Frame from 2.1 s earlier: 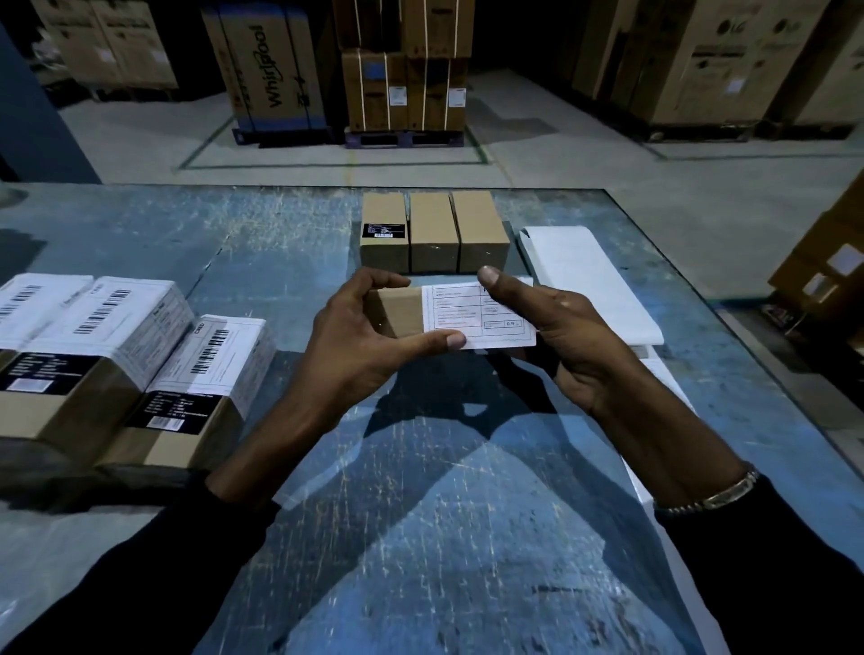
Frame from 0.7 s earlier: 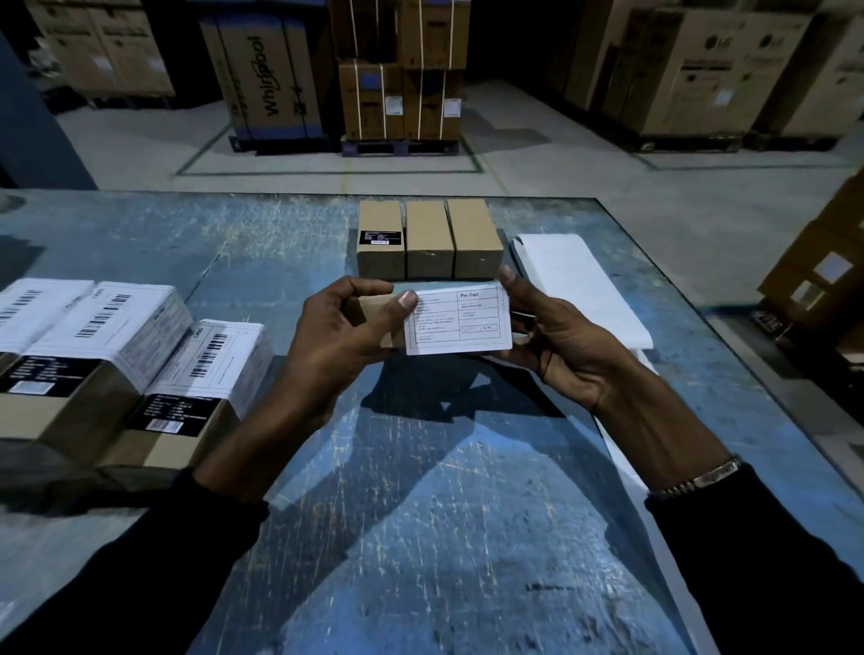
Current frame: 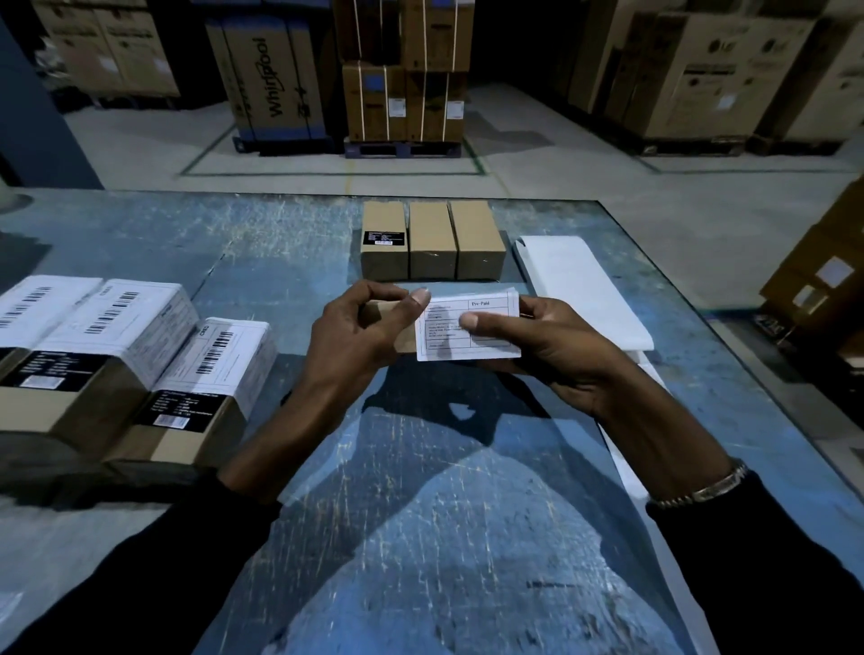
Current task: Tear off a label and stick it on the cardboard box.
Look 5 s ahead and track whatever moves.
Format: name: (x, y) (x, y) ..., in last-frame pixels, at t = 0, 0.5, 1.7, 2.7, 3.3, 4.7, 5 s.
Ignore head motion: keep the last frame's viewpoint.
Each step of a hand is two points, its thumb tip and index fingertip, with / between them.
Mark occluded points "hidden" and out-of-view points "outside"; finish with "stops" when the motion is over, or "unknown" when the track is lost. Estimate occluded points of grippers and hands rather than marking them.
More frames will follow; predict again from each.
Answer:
small cardboard box with white shipping label: (440, 325) (451, 322) (444, 332) (437, 335) (447, 335) (422, 295) (440, 301)
left hand: (423, 291)/(406, 298) (452, 356)/(418, 290) (420, 316)/(425, 292) (387, 284)/(399, 270) (416, 306)/(413, 284) (387, 265)/(335, 218) (402, 276)/(353, 240)
right hand: (472, 326)/(469, 315) (471, 333)/(470, 309) (517, 362)/(499, 256) (486, 316)/(473, 290) (497, 274)/(474, 288) (482, 293)/(478, 262) (469, 283)/(482, 255)

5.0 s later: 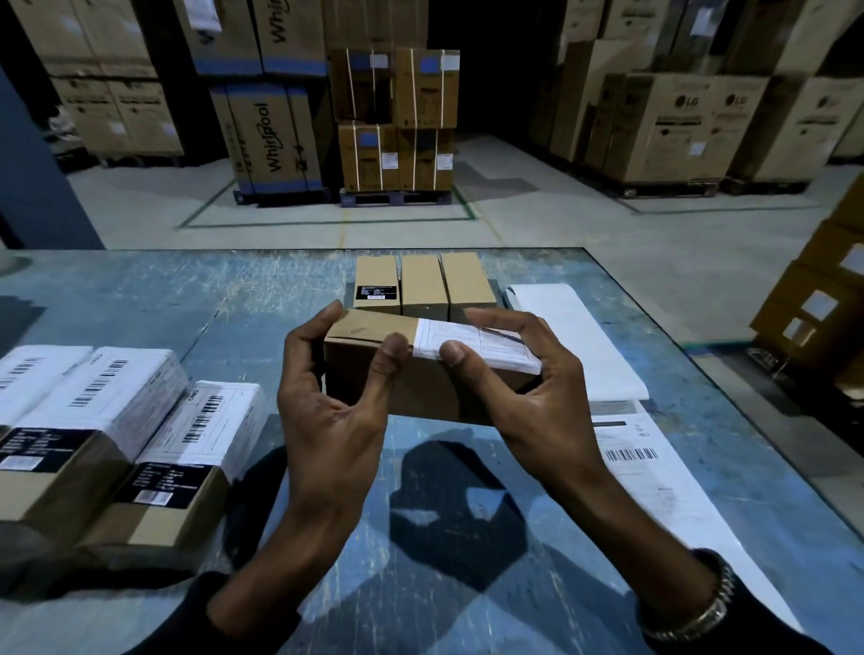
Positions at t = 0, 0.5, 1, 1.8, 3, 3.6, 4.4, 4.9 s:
small cardboard box with white shipping label: (429, 365) (406, 367) (416, 372) (415, 375) (398, 344) (415, 344) (405, 356) (420, 373)
left hand: (391, 342)/(343, 306) (353, 327)/(336, 311) (407, 335)/(345, 321) (392, 340)/(340, 321) (366, 334)/(298, 307) (392, 345)/(323, 329) (394, 357)/(362, 328) (420, 368)/(363, 325)
right hand: (458, 347)/(470, 317) (500, 330)/(468, 298) (479, 336)/(473, 301) (487, 344)/(462, 325) (497, 314)/(467, 300) (545, 315)/(508, 281) (457, 367)/(472, 294) (483, 346)/(476, 330)

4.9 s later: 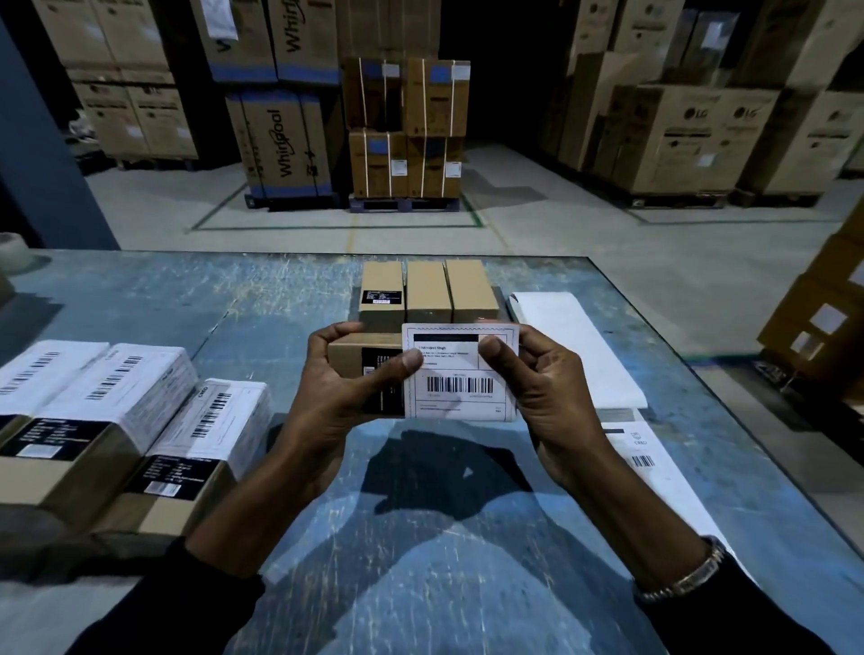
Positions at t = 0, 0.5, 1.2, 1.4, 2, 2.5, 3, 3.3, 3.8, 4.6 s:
left hand: (421, 371)/(367, 328) (404, 360)/(400, 351) (384, 345)/(395, 343) (402, 348)/(383, 343) (438, 370)/(380, 334) (465, 376)/(360, 342) (430, 364)/(343, 348) (395, 358)/(341, 350) (397, 352)/(336, 345) (396, 346)/(347, 346)
right hand: (482, 350)/(477, 335) (477, 343)/(470, 315) (497, 327)/(466, 317) (503, 318)/(468, 320) (484, 339)/(491, 324) (507, 349)/(487, 337) (451, 364)/(463, 339) (505, 347)/(466, 338) (481, 359)/(457, 342) (486, 333)/(454, 334)

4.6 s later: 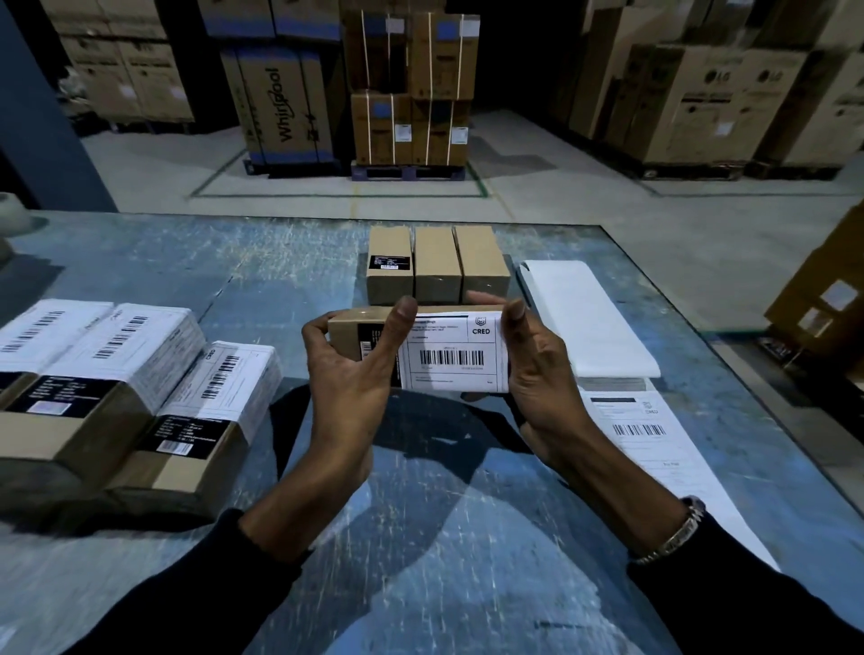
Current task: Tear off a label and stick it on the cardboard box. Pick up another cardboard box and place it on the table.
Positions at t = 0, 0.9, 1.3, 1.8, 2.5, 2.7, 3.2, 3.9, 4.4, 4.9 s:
small cardboard box with white shipping label: (419, 348) (465, 374) (336, 371) (195, 386) (185, 391) stops
small cardboard box with black sticker: (390, 263) (390, 263) (390, 263) (390, 263) (390, 263) (390, 263) (390, 263) (390, 298) (444, 418) (455, 448)
left hand: (409, 308)/(358, 309) (494, 411)/(461, 327) (377, 402)/(331, 333) (244, 379)/(186, 352) (240, 382)/(180, 370) (321, 384)/(268, 338) (430, 318)/(392, 285) (409, 335)/(388, 313) (393, 473)/(418, 392) (432, 481)/(430, 415)
right hand: (505, 295)/(469, 298) (516, 308)/(486, 332) (442, 352)/(431, 349) (413, 413)/(412, 375) (415, 420)/(414, 378) (417, 412)/(414, 372) (496, 351)/(501, 333) (491, 349)/(497, 331) (470, 345)/(475, 327) (496, 425)/(486, 409)

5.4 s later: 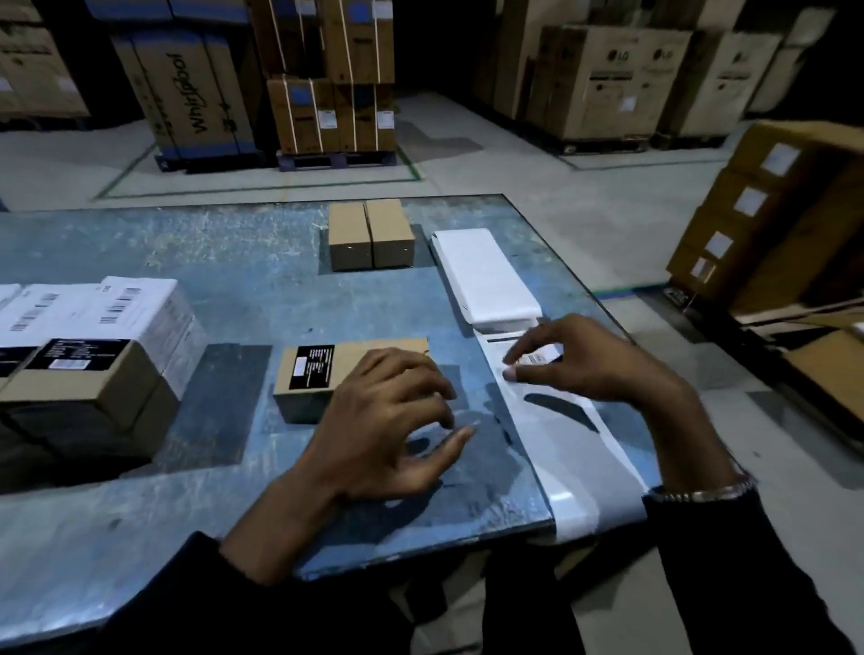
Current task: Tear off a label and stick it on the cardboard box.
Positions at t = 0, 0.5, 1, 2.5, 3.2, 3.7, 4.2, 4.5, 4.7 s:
white barcode shipping label: (537, 385) (537, 385) (550, 450) (540, 444) (549, 414) (555, 399) (582, 373) (607, 360) (633, 338)
left hand: (469, 421)/(448, 422) (530, 518)/(524, 516) (560, 563)/(561, 544) (557, 548)/(553, 523) (571, 492)/(556, 496) (566, 463)/(527, 350) (570, 460)/(516, 354) stops
right hand: (505, 371)/(509, 364) (556, 511)/(533, 472) (575, 553)/(554, 515) (588, 440)/(586, 444) (608, 381)/(604, 386) (610, 363)/(607, 365) (675, 338)/(672, 346) (697, 343)/(689, 348) (721, 338)/(681, 336)

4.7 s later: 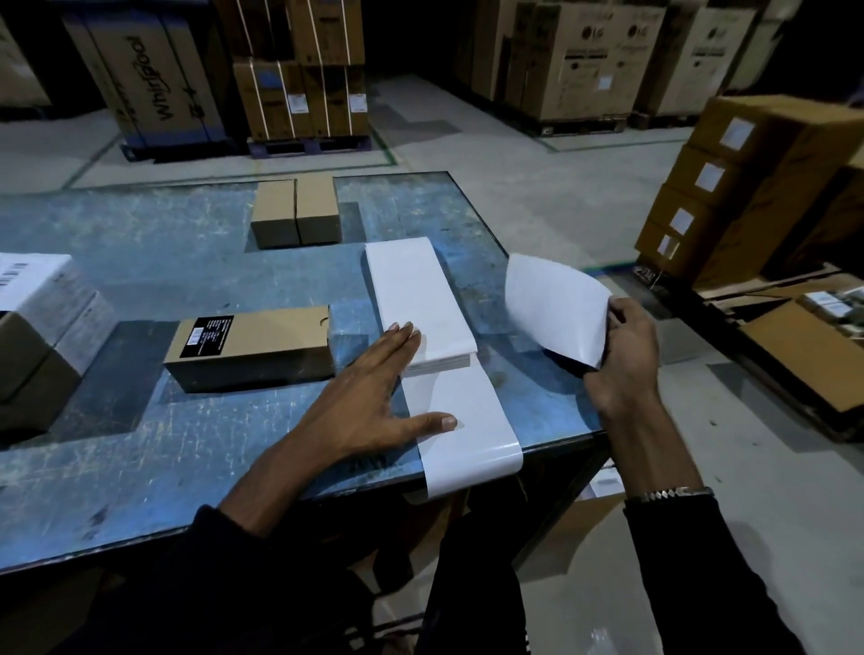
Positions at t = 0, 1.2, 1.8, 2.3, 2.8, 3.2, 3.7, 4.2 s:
white barcode shipping label: (556, 308) (266, 303) (258, 317) (272, 332) (277, 334) (279, 337) stops
left hand: (452, 419)/(417, 324) (213, 267)/(232, 287) (223, 270)/(229, 283) (236, 296)/(238, 305) (240, 302)/(246, 309) stops
right hand: (607, 299)/(580, 299) (306, 341)/(330, 346) (299, 362)/(289, 362) (319, 371)/(304, 383) (319, 372)/(312, 398) (322, 375)/(312, 397) (321, 376)/(307, 399) (319, 376)/(313, 405)

